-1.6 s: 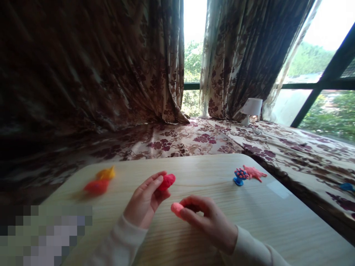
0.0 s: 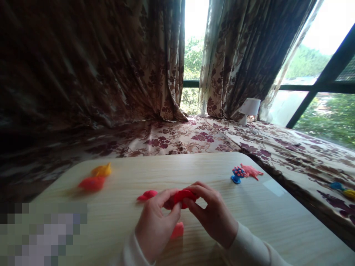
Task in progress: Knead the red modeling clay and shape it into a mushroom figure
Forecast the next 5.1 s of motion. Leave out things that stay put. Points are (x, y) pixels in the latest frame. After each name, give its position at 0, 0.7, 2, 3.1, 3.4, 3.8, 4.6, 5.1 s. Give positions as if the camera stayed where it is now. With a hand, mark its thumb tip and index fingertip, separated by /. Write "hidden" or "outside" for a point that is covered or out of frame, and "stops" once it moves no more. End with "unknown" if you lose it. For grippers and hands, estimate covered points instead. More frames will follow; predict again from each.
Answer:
left hand: (180, 202)/(187, 192) (181, 201)/(184, 191) (183, 204)/(184, 204) (182, 202)/(183, 198) (183, 202)/(186, 200) (182, 204)/(186, 205) (182, 203)/(185, 204) (180, 200)/(180, 197)

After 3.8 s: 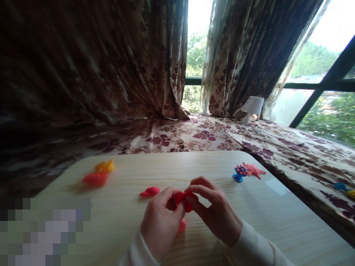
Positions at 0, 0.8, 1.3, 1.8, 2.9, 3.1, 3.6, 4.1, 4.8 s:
left hand: (184, 201)/(188, 201) (184, 200)/(187, 200) (182, 197)/(182, 194) (185, 203)/(188, 203) (185, 202)/(184, 201) (184, 201)/(183, 199) (186, 202)/(186, 197) (183, 200)/(184, 194) (184, 200)/(181, 186)
right hand: (188, 196)/(184, 194) (188, 197)/(183, 192) (189, 196)/(188, 194) (190, 194)/(187, 196) (187, 196)/(187, 198) (187, 196)/(186, 202) (188, 197)/(181, 197) (190, 196)/(185, 195) (189, 195)/(185, 186)

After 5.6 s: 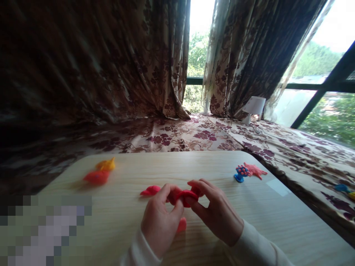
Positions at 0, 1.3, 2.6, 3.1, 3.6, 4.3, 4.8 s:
right hand: (189, 197)/(185, 189) (189, 199)/(185, 194) (192, 199)/(182, 193) (193, 198)/(184, 187) (190, 194)/(187, 192) (190, 196)/(189, 197) (189, 192)/(187, 193)

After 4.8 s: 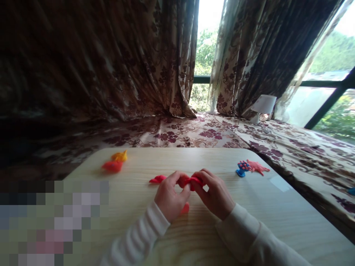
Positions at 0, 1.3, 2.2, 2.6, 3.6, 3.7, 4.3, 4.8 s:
red clay mushroom cap: (190, 182) (186, 195) (187, 182) (186, 176) (182, 185) (183, 186) (187, 186) (186, 186)
left hand: (188, 185)/(191, 182) (188, 196)/(186, 186) (190, 185)/(187, 176) (186, 174)/(188, 174) (178, 188)/(184, 176) (179, 189)/(187, 177) (183, 192)/(185, 181) (177, 182)/(182, 177)
right hand: (192, 181)/(191, 182) (185, 196)/(184, 185) (186, 183)/(185, 173) (186, 174)/(183, 172) (184, 185)/(181, 183) (185, 185)/(182, 184) stops

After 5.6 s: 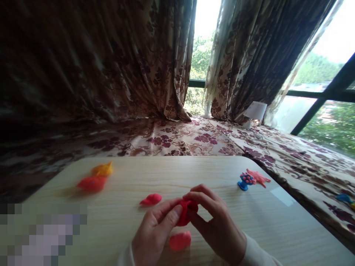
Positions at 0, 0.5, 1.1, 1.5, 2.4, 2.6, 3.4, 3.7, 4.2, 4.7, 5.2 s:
red clay mushroom cap: (187, 211) (185, 216) (185, 215) (185, 216) (186, 220) (186, 216) (185, 216) (185, 215) (171, 194) (180, 202) (180, 198)
pink clay mushroom stem: (180, 241) (180, 241) (180, 241) (180, 241) (180, 241) (180, 241) (180, 241) (180, 241) (185, 207) (187, 206) (181, 213)
left hand: (184, 205)/(192, 199) (182, 205)/(194, 209) (178, 202)/(187, 205) (180, 201)/(189, 221) (185, 205)/(188, 215) (178, 202)/(189, 212) (181, 205)/(190, 205) (178, 200)/(186, 208) (165, 188)/(171, 187) (177, 197)/(181, 192) (173, 196)/(179, 187)
right hand: (189, 209)/(182, 203) (188, 212)/(180, 208) (188, 209)/(181, 207) (187, 212)/(179, 205) (187, 215)/(177, 208) (187, 213)/(179, 207) (186, 213)/(179, 210) (190, 211)/(187, 189) (184, 215)/(183, 213) (182, 209)/(181, 214) (183, 206)/(173, 209)

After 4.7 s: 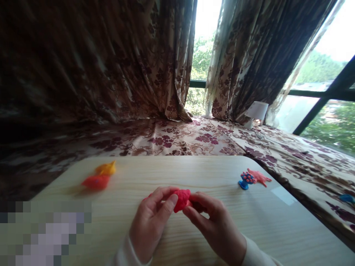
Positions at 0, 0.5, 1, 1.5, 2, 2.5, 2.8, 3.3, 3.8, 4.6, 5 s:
red clay mushroom cap: (181, 199) (181, 196) (186, 192) (184, 200) (183, 203) (181, 192) (177, 189) (182, 196) (181, 197) (182, 196) (179, 199)
pink clay mushroom stem: (188, 204) (181, 211) (185, 206) (187, 205) (188, 204) (189, 203) (183, 203) (185, 212) (185, 214) (184, 212) (182, 214)
left hand: (179, 195)/(182, 190) (174, 193)/(181, 185) (172, 192)/(180, 185) (178, 209)/(186, 190) (177, 209)/(185, 191) (178, 202)/(170, 184) (180, 197)/(174, 181) (182, 205)/(185, 189) (184, 204)/(184, 188) (179, 203)/(179, 188) (178, 202)/(178, 184)
right hand: (184, 207)/(182, 211) (184, 203)/(174, 206) (183, 208)/(177, 201) (186, 216)/(179, 215) (183, 215)/(179, 219) (184, 206)/(179, 191) (186, 211)/(182, 190) (193, 202)/(188, 199) (191, 208)/(187, 205) (193, 204)/(188, 201) (191, 215)/(187, 194)

